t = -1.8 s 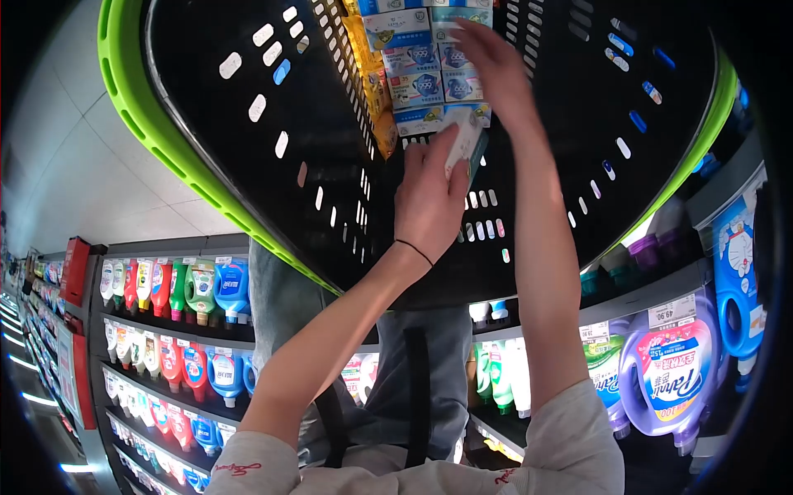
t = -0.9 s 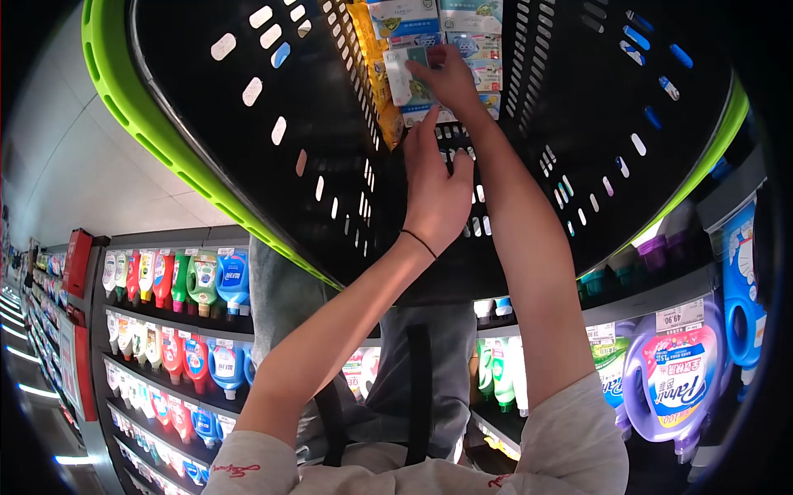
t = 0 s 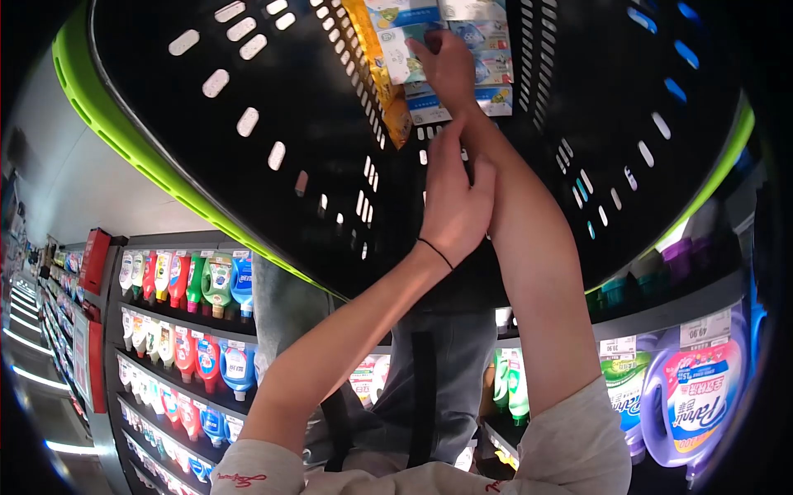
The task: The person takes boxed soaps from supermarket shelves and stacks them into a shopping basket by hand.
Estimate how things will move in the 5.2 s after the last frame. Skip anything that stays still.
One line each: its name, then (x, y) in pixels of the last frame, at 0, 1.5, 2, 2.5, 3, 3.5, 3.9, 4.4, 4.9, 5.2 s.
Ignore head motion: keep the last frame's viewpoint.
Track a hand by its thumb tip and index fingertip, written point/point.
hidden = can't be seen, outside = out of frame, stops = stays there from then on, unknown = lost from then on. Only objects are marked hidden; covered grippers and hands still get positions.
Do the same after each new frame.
left hand: (479, 160)/(458, 116) (278, 429)/(281, 416) (375, 439)/(378, 425) (325, 365)/(316, 346) (317, 353)/(308, 333) (317, 356)/(308, 337) (400, 468)/(413, 464) outside outside outside
right hand: (413, 41)/(431, 38) (446, 447)/(442, 418) outside outside outside outside outside outside outside outside

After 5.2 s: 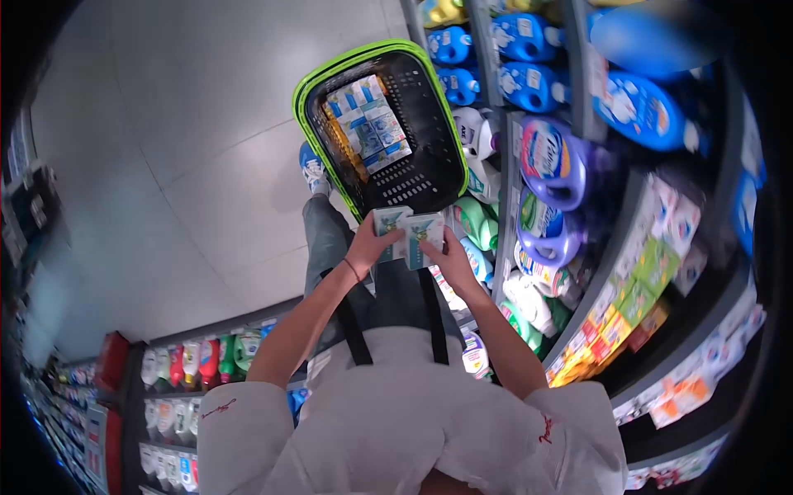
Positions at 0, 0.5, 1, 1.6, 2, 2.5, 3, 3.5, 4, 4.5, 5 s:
white and teal soap box: (424, 240) (401, 151) (373, 131) stops
white and teal soap box: (390, 231) (382, 158) (368, 150) (370, 151) (371, 150) (388, 138) (384, 124) stops
left hand: (401, 231)/(395, 214) (392, 159)/(383, 158) (374, 149)/(365, 152) (376, 149)/(368, 151) (375, 146)/(367, 149) (376, 149)/(375, 152) (379, 152)/(379, 153) (381, 156)/(382, 154) (337, 221)/(342, 217) (318, 310)/(315, 301) (460, 329)/(459, 324)
right hand: (422, 244)/(428, 226) (400, 157)/(409, 145) (368, 140)/(382, 126) (369, 137)/(377, 122) (380, 153)/(380, 144) (386, 150)/(394, 131) (381, 132)/(388, 116) (389, 144)/(393, 129) (388, 253)/(383, 245) (416, 351)/(409, 338) (538, 426)/(540, 418)

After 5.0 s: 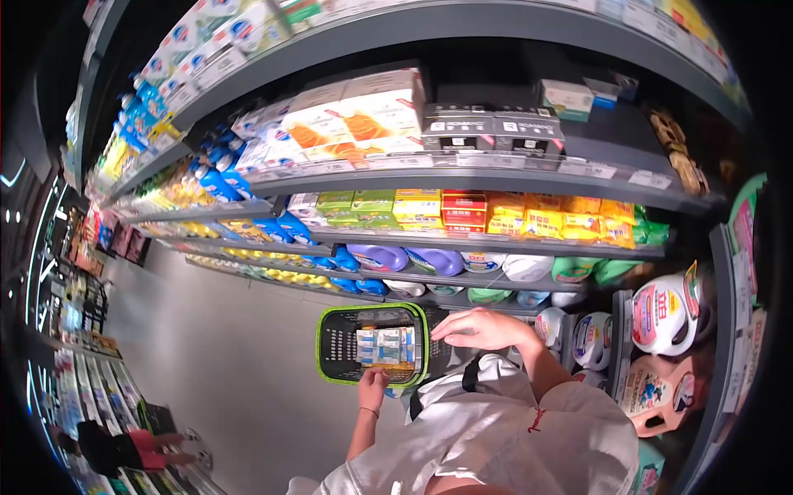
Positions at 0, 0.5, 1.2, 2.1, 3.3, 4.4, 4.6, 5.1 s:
white and teal soap box: (567, 101) (567, 101) (560, 97) (603, 302) (386, 390) (307, 382) (331, 384) (332, 372)
white and teal soap box: (561, 89) (561, 89) (556, 85) (570, 287) (387, 401) (304, 415) (338, 414) (339, 394)
left hand: (379, 371)/(383, 370) (395, 370)/(398, 366) (404, 385)/(407, 381) (401, 376)/(404, 369) (370, 396)/(372, 388) (285, 417)/(290, 402) (318, 419)/(326, 399) (313, 401)/(322, 382)
right hand: (449, 342)/(437, 337) (602, 145)/(594, 119) (563, 113)/(555, 77) (595, 353)/(626, 259) (371, 391)/(366, 387) (293, 381)/(292, 385) (314, 385)/(318, 393) (316, 375)/(314, 376)

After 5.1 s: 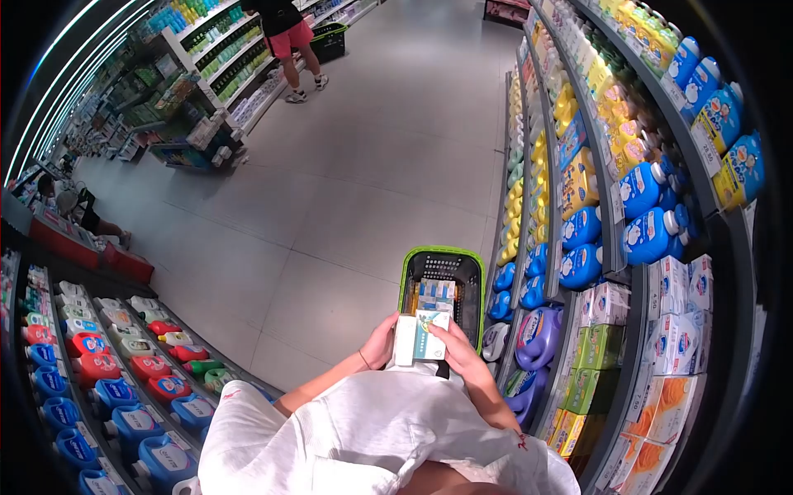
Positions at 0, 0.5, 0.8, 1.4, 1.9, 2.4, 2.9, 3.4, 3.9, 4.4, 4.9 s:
white and teal soap box: (431, 334) (457, 321) (435, 326) (424, 332) (405, 336) (400, 337) (412, 318) (441, 321) (426, 330) (425, 340) (435, 316)
white and teal soap box: (405, 340) (403, 331) (399, 327) (393, 325) (383, 329) (385, 336) (411, 333) (420, 341) (428, 348) (438, 344) (429, 336)
left hand: (397, 310)/(419, 317) (407, 310)/(403, 310) (399, 306)/(397, 303) (396, 305)/(394, 303) (390, 308)/(384, 307) (398, 316)/(397, 312) (412, 306)/(413, 296) (440, 308)/(436, 294) (430, 327)/(410, 315) (433, 335)/(426, 328) (434, 315)/(428, 308)
right hand: (431, 326)/(427, 314) (457, 312)/(455, 302) (437, 314)/(433, 305) (424, 318)/(418, 312) (404, 322)/(400, 317) (407, 324)/(411, 317) (426, 325)/(431, 308) (460, 322)/(447, 302) (430, 344)/(438, 323) (442, 342)/(443, 341) (424, 336)/(437, 340)

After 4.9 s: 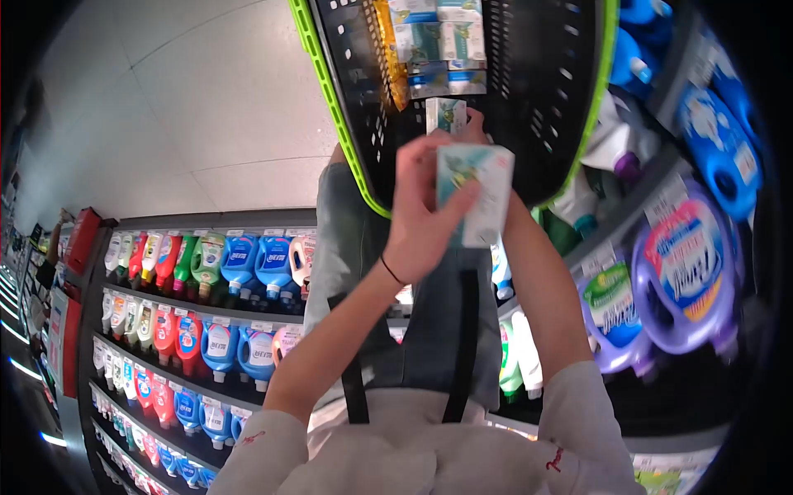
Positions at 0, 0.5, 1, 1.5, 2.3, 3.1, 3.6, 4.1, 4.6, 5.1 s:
white and teal soap box: (473, 196) (492, 123) (469, 108) (452, 110) (459, 86) (454, 85) (447, 81) (447, 80) (451, 80) (444, 79)
white and teal soap box: (446, 118) (418, 74) (416, 79) stops
left hand: (472, 185)/(441, 139) (480, 114)/(458, 78) (460, 94)/(439, 71) (447, 108)/(431, 78) (460, 118)/(439, 86) (457, 109)/(445, 84) (455, 106)/(444, 82) (452, 105)/(440, 81) stops
right hand: (434, 130)/(465, 118) (404, 88)/(436, 70) (406, 93)/(432, 67) (458, 82)/(447, 88) (435, 90)/(465, 76) (441, 74)/(460, 74) (428, 100)/(435, 72) (425, 96)/(435, 68) (428, 97)/(429, 69) (416, 89)/(425, 64)

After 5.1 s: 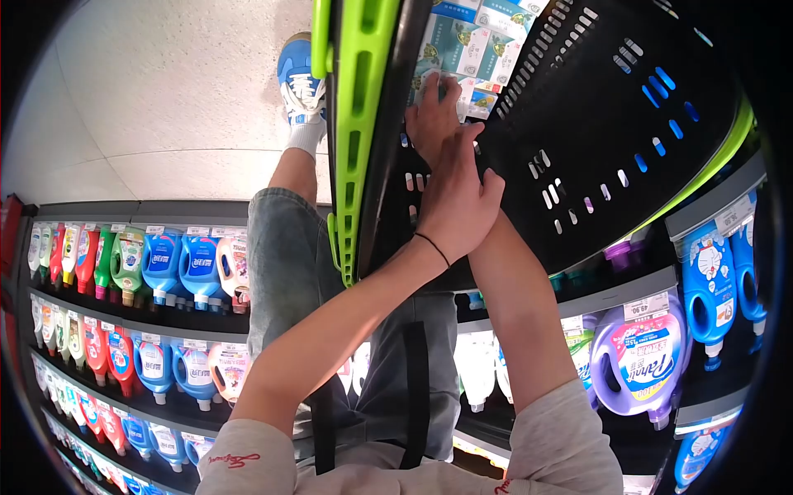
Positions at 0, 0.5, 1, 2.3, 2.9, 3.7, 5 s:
white and teal soap box: hidden hidden hidden outside (513, 472) outside outside
white and teal soap box: hidden hidden hidden hidden (515, 474) outside outside
left hand: (490, 172)/(476, 128) (445, 231)/(455, 198) (181, 270)/(177, 243) (405, 476)/(394, 459) (321, 482)/(298, 468) (329, 484)/(310, 471) outside
right hand: (415, 105)/(438, 75) (460, 219)/(463, 200) (434, 459)/(431, 441) outside (509, 474)/(517, 474) outside outside

